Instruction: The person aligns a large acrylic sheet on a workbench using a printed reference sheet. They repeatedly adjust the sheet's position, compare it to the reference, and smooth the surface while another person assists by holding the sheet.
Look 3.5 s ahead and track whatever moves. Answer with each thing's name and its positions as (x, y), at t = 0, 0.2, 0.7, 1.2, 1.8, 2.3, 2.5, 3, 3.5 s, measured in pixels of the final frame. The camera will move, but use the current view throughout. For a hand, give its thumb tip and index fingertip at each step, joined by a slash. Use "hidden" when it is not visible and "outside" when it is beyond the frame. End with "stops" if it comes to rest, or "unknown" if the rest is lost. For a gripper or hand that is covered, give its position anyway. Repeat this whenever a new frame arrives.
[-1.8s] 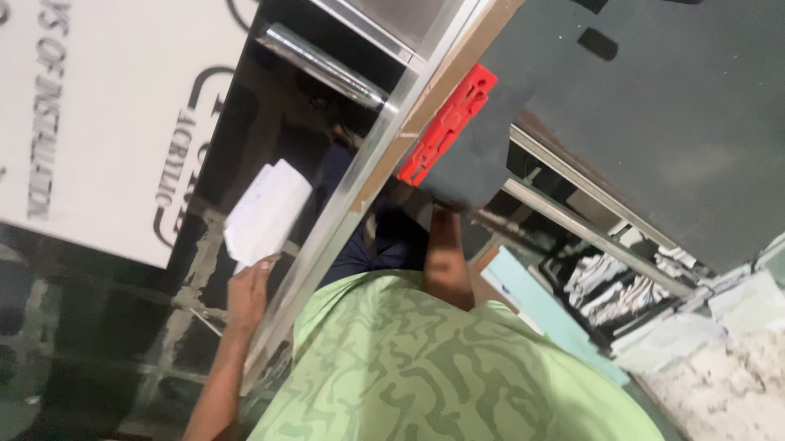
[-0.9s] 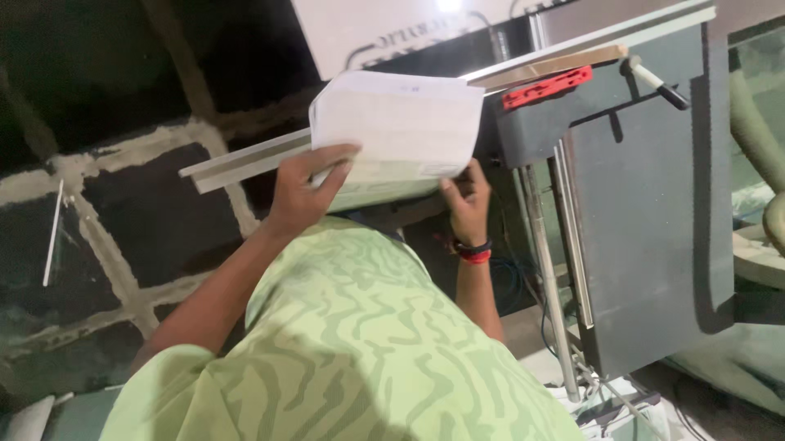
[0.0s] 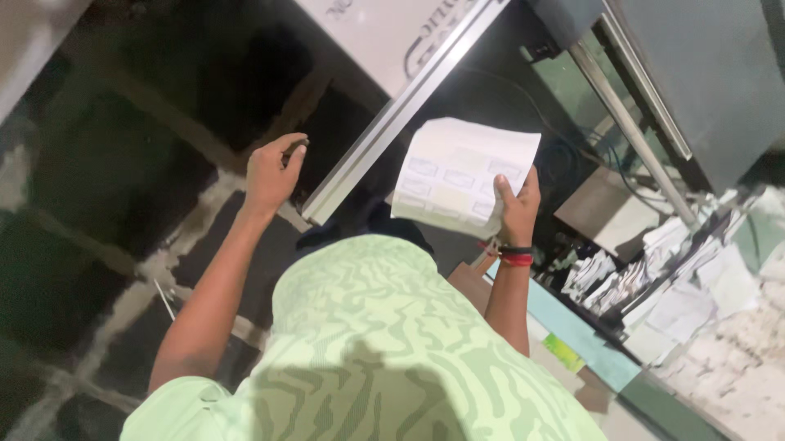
stack of white printed label sheets: (464, 175) (480, 179) (525, 159) (304, 81) (297, 30) outside outside outside outside
left hand: (302, 149)/(301, 135) (310, 110)/(310, 93) (337, 41)/outside (243, 10)/(274, 26) outside outside outside outside outside
right hand: (499, 177)/(510, 157) (513, 187)/(527, 171) (533, 201)/(570, 190) (356, 116)/(383, 98) (336, 82)/(381, 48) outside outside outside outside

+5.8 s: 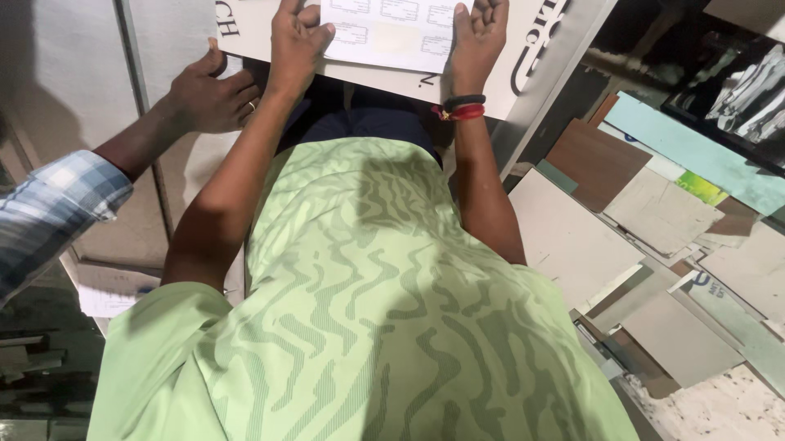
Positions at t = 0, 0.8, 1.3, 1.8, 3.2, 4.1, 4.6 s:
stack of white printed label sheets: (392, 25) (384, 28) (390, 33) (393, 33) (395, 19) (398, 11) (399, 6)
left hand: (336, 24)/outside (332, 26)/outside (334, 23)/outside (335, 18)/(326, 6) (330, 21)/outside (330, 22)/outside (329, 20)/outside
right hand: outside (405, 54)/(426, 16) (436, 71)/(455, 41) (428, 84)/(447, 49) (363, 70)/(368, 24) (344, 38)/outside (328, 8)/outside

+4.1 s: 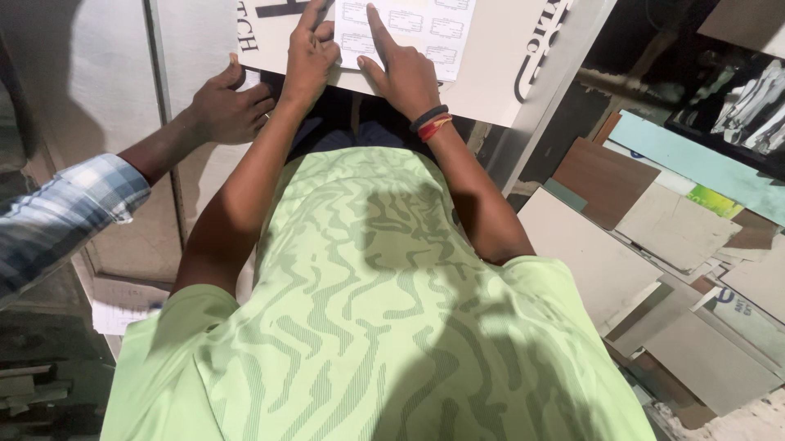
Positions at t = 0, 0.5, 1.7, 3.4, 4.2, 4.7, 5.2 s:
stack of white printed label sheets: (405, 31) (405, 26) (396, 16) (396, 10) outside outside outside
left hand: (342, 42)/outside (341, 41)/outside (424, 81)/(433, 61) unknown
right hand: (355, 57)/outside (340, 30)/outside outside (424, 12)/outside outside outside outside

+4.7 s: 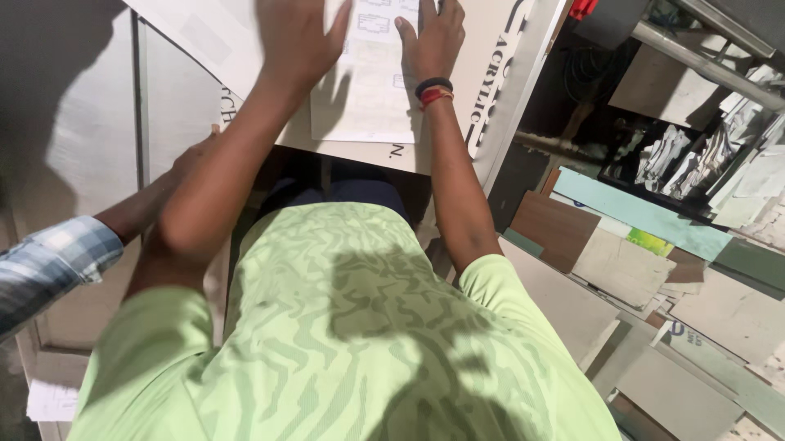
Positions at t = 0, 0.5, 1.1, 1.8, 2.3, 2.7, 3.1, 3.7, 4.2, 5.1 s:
stack of white printed label sheets: (364, 64) (368, 38) (401, 69) (350, 33) (360, 80) (367, 95) (360, 99) (342, 125) (353, 104) (261, 150)
small white label sticker: hidden outside outside outside (361, 56) (374, 82) (377, 86) (362, 106) (370, 89) hidden
right hand: (391, 9)/outside (393, 13)/outside (437, 31)/outside (401, 30)/outside (399, 96)/(452, 52) (397, 107)/(407, 92) (364, 111)/(378, 87) (355, 117)/(360, 103) (366, 100)/(369, 97) unknown

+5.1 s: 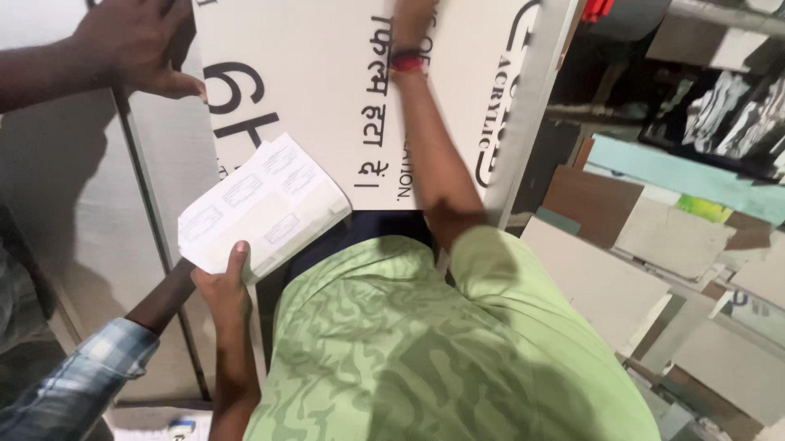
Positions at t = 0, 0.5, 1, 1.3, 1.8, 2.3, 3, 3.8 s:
stack of white printed label sheets: (266, 206) (279, 205) (282, 205) (298, 198) (303, 210) (315, 210) (328, 209) (557, 258)
large acrylic sheet with printed film: (368, 92) (368, 92) (368, 92) (368, 92) (368, 92) (368, 92) (359, 86) (345, 111)
small white label sticker: hidden hidden outside outside (411, 7) (409, 4) hidden hidden
left hand: (244, 242)/(227, 228) (253, 241)/(238, 227) (257, 239)/(246, 223) (276, 230)/(268, 217) (281, 241)/(274, 227) (293, 240)/(288, 226) (302, 233)/(296, 219) (424, 216)/(409, 137)

